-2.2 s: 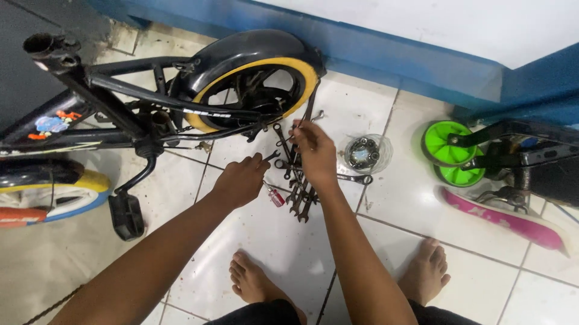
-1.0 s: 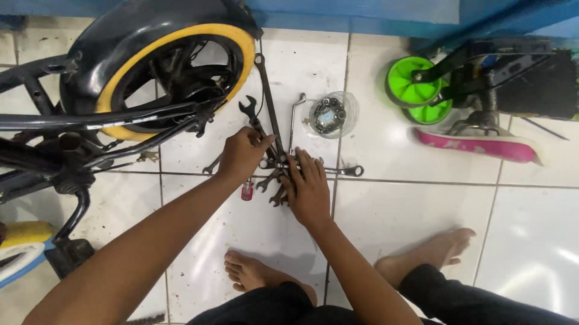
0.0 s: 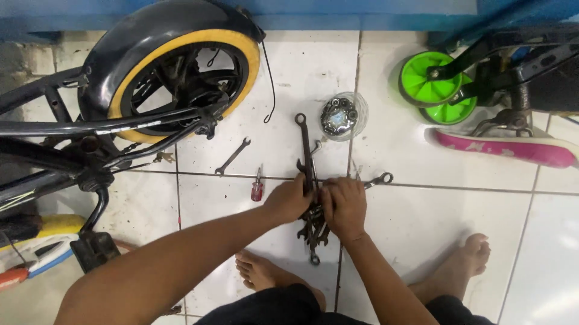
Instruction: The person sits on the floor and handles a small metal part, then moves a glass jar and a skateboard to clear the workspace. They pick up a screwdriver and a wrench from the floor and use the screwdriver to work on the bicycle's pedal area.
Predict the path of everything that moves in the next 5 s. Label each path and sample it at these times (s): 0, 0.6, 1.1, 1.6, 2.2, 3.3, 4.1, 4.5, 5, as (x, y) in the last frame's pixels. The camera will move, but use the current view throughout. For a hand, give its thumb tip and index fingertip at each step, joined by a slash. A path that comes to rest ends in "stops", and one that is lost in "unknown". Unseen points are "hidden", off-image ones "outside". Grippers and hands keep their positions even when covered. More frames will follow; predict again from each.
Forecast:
small red-handled screwdriver: (258, 186) (258, 186) (258, 186) (266, 187) (267, 187) (207, 216) (194, 223) (203, 220) (183, 205)
small open-end wrench: (233, 156) (234, 153) (241, 172) (256, 220) (265, 217) hidden (261, 218) stops
bunch of metal wrenches: (315, 200) (311, 220) (301, 239) stops
left hand: (315, 184)/(304, 174) (231, 173)/(228, 161) (236, 187)/(233, 190) (255, 232)/(257, 235) (260, 239)/(262, 240) (220, 231)/(219, 221) (222, 262)/(222, 253) (224, 248)/(225, 239) (213, 252)/(216, 255)
right hand: (320, 188)/(323, 185) (279, 194)/(278, 174) (259, 194)/(246, 183) (260, 224)/(250, 222) (260, 215)/(253, 211) (172, 236)/(172, 227) (144, 246)/(150, 244) (150, 245)/(158, 237) (137, 237)/(143, 227)

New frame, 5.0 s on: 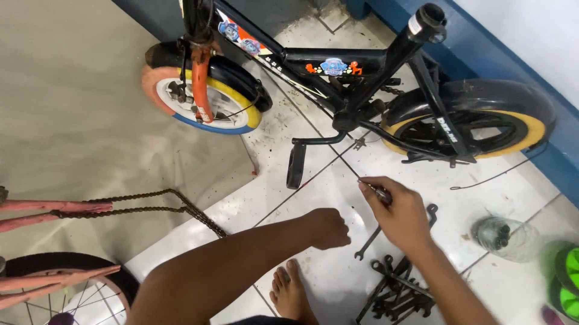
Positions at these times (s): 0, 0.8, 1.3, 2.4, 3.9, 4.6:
small red-handled screwdriver: (379, 192) hidden hidden (459, 179) (543, 272) (469, 158)
left hand: (334, 236)/(332, 239) (367, 218)/(364, 201) (409, 233)/(406, 209) (455, 177)/(459, 174) (538, 261)/(518, 321) (417, 202)/(394, 187)
right hand: (365, 188)/(364, 184) (424, 193)/(416, 171) (458, 224)/(459, 201) (476, 195)/(479, 199) (541, 241)/(547, 259) (484, 141)/(481, 160)

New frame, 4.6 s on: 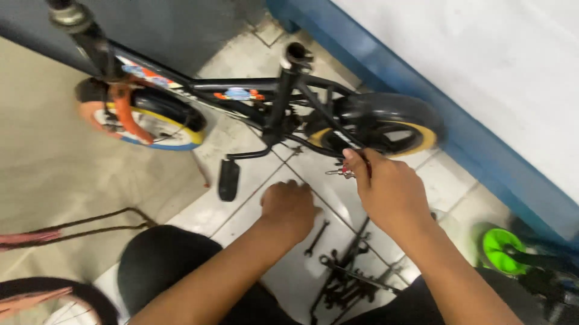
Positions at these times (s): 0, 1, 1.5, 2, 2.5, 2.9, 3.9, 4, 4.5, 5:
small red-handled screwdriver: (344, 171) (210, 134) (206, 129) (221, 142) (270, 155) (271, 159) (213, 143) (211, 138) (225, 135) (260, 140)
left hand: (320, 208)/(305, 195) (253, 229)/(246, 219) (248, 231)/(241, 211) (239, 217)/(236, 200) (259, 173)/(240, 135) (236, 170)/(238, 174) (167, 116)/(175, 122) (167, 115)/(174, 119) (172, 114)/(175, 117) (197, 135)/(190, 138)
right hand: (349, 157)/(360, 170) (203, 135)/(208, 129) (199, 130)/(204, 123) (211, 145)/(220, 132) (260, 158)/(264, 141) (260, 164)/(267, 143) (204, 140)/(209, 140) (203, 137)/(207, 137) (218, 131)/(222, 133) (252, 142)/(259, 131)

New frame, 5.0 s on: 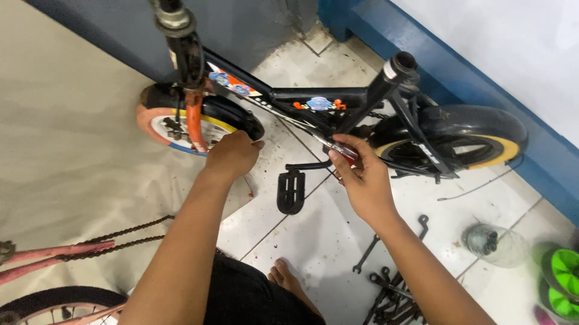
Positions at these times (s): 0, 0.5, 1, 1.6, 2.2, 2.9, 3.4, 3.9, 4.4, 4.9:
small red-handled screwdriver: (339, 149) (432, 199) (496, 264) (514, 290) (461, 278) (425, 296) (360, 258) (299, 208) (235, 205) (209, 189)
black bicycle pedal with yellow reflector: (290, 191) (290, 191) (290, 191) (290, 191) (290, 191) (290, 191) (290, 191) (290, 191) (279, 186) hidden
left hand: (260, 142)/(247, 145) (388, 201)/(383, 184) (466, 235)/(461, 243) (500, 265)/(485, 267) (424, 265)/(419, 264) (399, 303)/(383, 304) (344, 261)/(345, 260) (294, 205)/(300, 201) (226, 192)/(241, 194) (210, 181)/(225, 192)
right hand: (333, 151)/(337, 140) (433, 201)/(425, 187) (494, 271)/(482, 247) (514, 295)/(495, 267) (461, 287)/(443, 259) (438, 303)/(405, 281) (359, 273)/(347, 239) (301, 223)/(307, 184) (237, 214)/(234, 180) (240, 196)/(246, 178)

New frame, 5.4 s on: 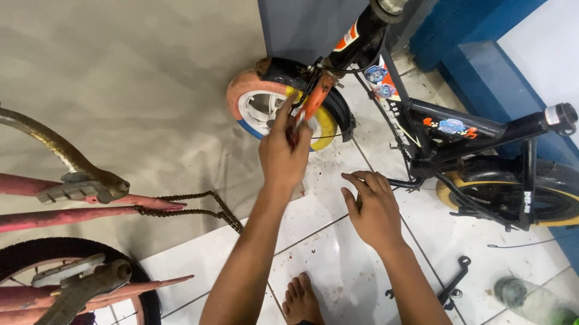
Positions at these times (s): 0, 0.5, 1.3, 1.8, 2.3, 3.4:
small red-handled screwdriver: (296, 126) (298, 107) (370, 205) (408, 216) (433, 236) (495, 309)
left hand: (306, 127)/(293, 100) (309, 107)/(307, 70) (371, 206)/(373, 184) (407, 221)/(412, 210) (437, 247)/(448, 225) (490, 314)/(504, 306)
right hand: (343, 191)/(345, 179) (348, 190)/(343, 178) (383, 205)/(379, 187) (420, 217)/(411, 211) (448, 224)/(431, 218) outside/(522, 316)

